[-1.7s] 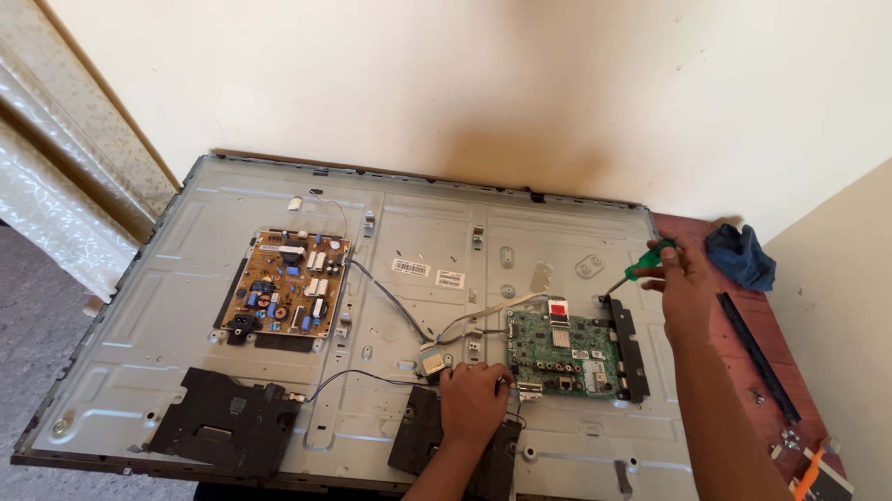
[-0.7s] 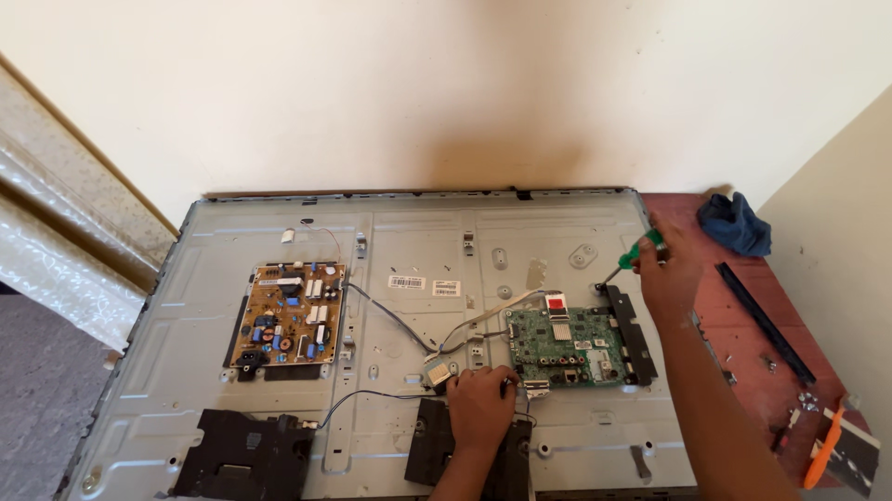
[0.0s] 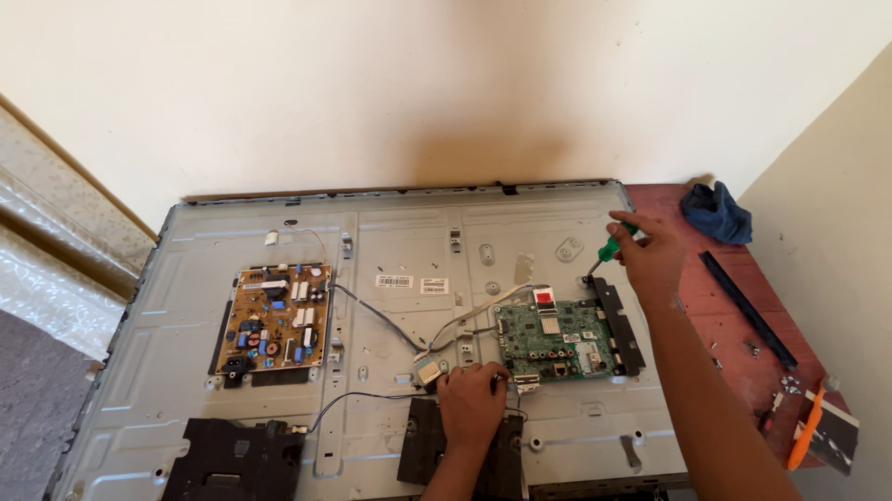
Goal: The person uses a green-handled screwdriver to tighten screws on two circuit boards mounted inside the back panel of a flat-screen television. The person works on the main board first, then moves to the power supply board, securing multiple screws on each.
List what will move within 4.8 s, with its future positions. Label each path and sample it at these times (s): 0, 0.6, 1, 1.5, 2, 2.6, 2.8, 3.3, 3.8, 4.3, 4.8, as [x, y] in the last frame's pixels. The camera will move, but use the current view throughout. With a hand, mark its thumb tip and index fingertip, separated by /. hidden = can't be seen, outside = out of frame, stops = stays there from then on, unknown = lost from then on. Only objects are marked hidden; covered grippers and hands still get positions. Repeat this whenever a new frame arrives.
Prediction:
green-handled screwdriver: [609, 250] [605, 248] [608, 248] [612, 249] [876, 325] [855, 424] [831, 425] [736, 347] [469, 424] [429, 455] [500, 405]
left hand: [504, 377]/[503, 376] [502, 377]/[502, 377] [503, 379]/[503, 378] [503, 379]/[502, 377] [514, 382]/[511, 376] [518, 384]/[516, 378] [512, 383]/[509, 376] [516, 383]/[508, 378] [423, 424]/[439, 409] [393, 455]/[402, 435] [182, 370]/[178, 367]
right hand: [611, 229]/[614, 213] [610, 232]/[609, 209] [610, 232]/[611, 207] [601, 233]/[614, 222] [838, 324]/[857, 317] [811, 385]/[827, 391] [795, 375]/[810, 387] [696, 353]/[707, 351] [438, 434]/[445, 414] [400, 474]/[400, 451] [461, 414]/[471, 409]

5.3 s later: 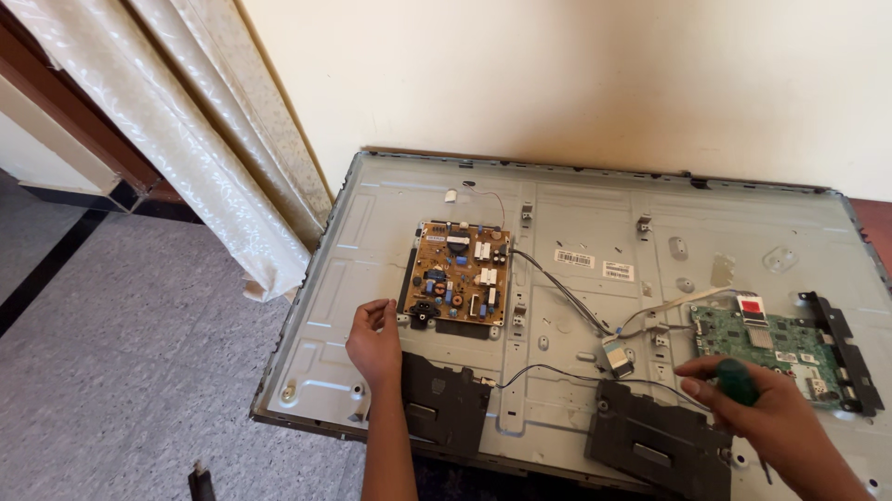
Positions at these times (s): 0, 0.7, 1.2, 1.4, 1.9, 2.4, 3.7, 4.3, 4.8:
green-handled screwdriver: [739, 388] [728, 384] [528, 320] [522, 318] [517, 318] [516, 316] [486, 326] [503, 322] [507, 319]
brown power supply board: [457, 274] [457, 274] [458, 283] [461, 281] [458, 282] [459, 283] [437, 288] [454, 286] [461, 281]
left hand: [391, 303]/[386, 304] [405, 276]/[400, 275] [415, 292]/[409, 289] [414, 290]/[409, 288] [415, 290]/[409, 290] [414, 295]/[408, 297] [410, 292]/[399, 292] [418, 291]/[408, 293] [433, 292]/[426, 288]
right hand: [687, 379]/[692, 384] [681, 387]/[684, 368] [491, 332]/[492, 304] [485, 329]/[482, 301] [482, 324]/[478, 300] [480, 326]/[485, 288] [454, 334]/[457, 303] [471, 330]/[473, 298] [474, 323]/[476, 294]

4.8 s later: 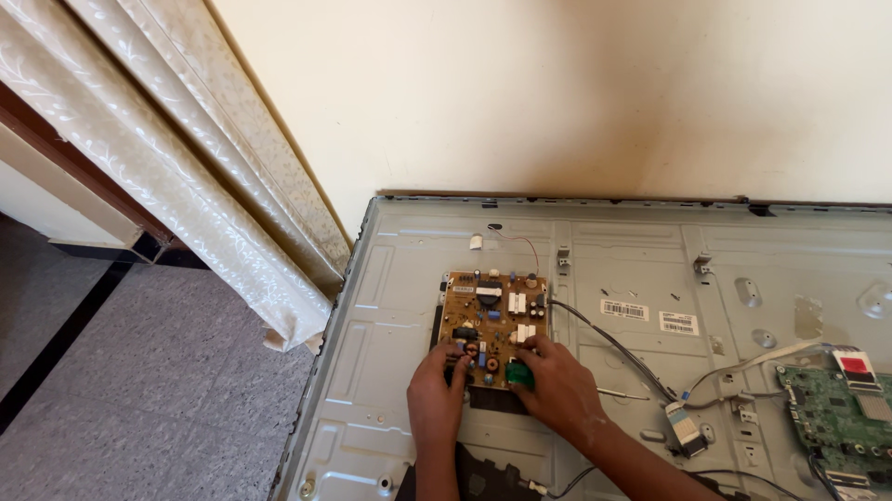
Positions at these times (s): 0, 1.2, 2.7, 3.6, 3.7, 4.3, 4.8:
green-handled screwdriver: [552, 381] [551, 382] [541, 378] [533, 388] [539, 383] stops
brown power supply board: [492, 331] [489, 331] [484, 331] [475, 340] [484, 334] stops
left hand: [464, 354]/[456, 349] [448, 351]/[441, 350] [399, 346]/[398, 344] stops
right hand: [514, 387]/[513, 351] [515, 390]/[512, 355] [502, 393]/[499, 355] [493, 401]/[496, 365] stops

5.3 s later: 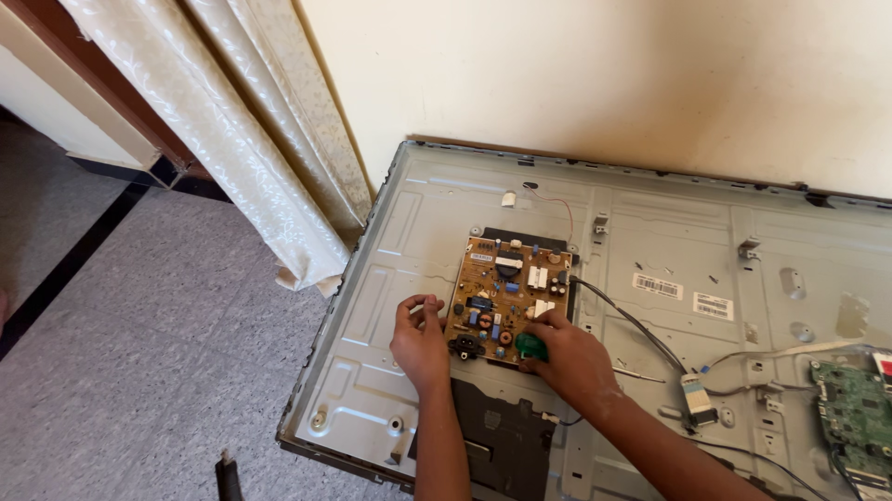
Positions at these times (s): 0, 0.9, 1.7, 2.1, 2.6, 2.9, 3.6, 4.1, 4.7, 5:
left hand: [431, 297]/[430, 300] [440, 312]/[433, 308] [441, 346]/[433, 341] stops

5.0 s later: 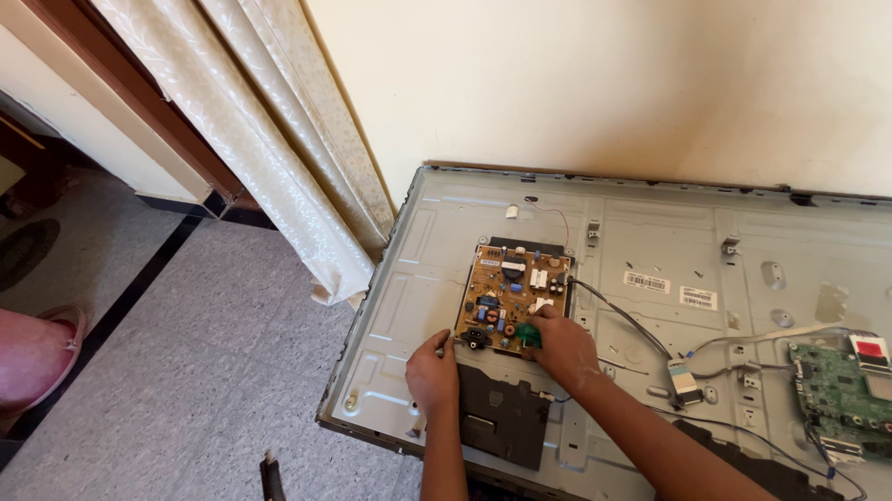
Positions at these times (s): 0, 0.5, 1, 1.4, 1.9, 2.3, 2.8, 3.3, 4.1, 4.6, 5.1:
green-handled screwdriver: [557, 345] [553, 350] [566, 326] [725, 353] outside outside outside outside [606, 238] [594, 246] [605, 248]
left hand: [449, 339]/[444, 332] [449, 338]/[444, 332] [449, 335]/[444, 328] [449, 335]/[442, 331] [478, 296]/[471, 288] [562, 269]/[561, 261] [564, 266]/[570, 265] [508, 270]/[505, 260] [419, 341]/[406, 327] [571, 284]/[557, 274] [564, 267]/[558, 263]
right hand: [525, 356]/[527, 323] [525, 360]/[527, 327] [546, 338]/[546, 311] [688, 349]/[689, 328] [891, 440]/outside outside outside outside [587, 245]/[591, 238] [575, 255]/[581, 244] [591, 255]/[597, 247]

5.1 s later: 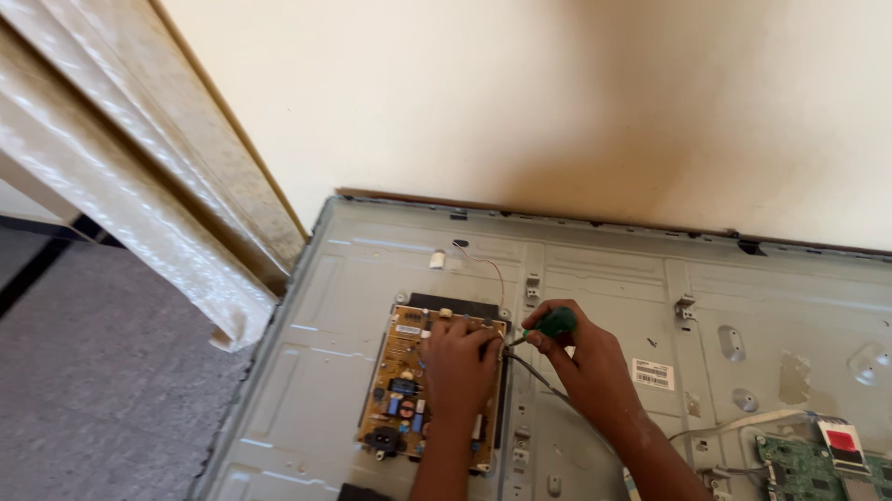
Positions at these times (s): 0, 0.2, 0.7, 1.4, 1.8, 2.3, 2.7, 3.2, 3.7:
green-handled screwdriver: [546, 327] [568, 328] [573, 335] [561, 336] [557, 335] [547, 333] [543, 326] [544, 323] [543, 316]
right hand: [529, 337]/[536, 323] [569, 321]/[570, 309] [579, 333]/[581, 318] [563, 334]/[570, 320] [555, 333]/[563, 319] [535, 337]/[560, 297] [547, 337]/[570, 298] [552, 330]/[576, 292] [556, 327]/[601, 283]

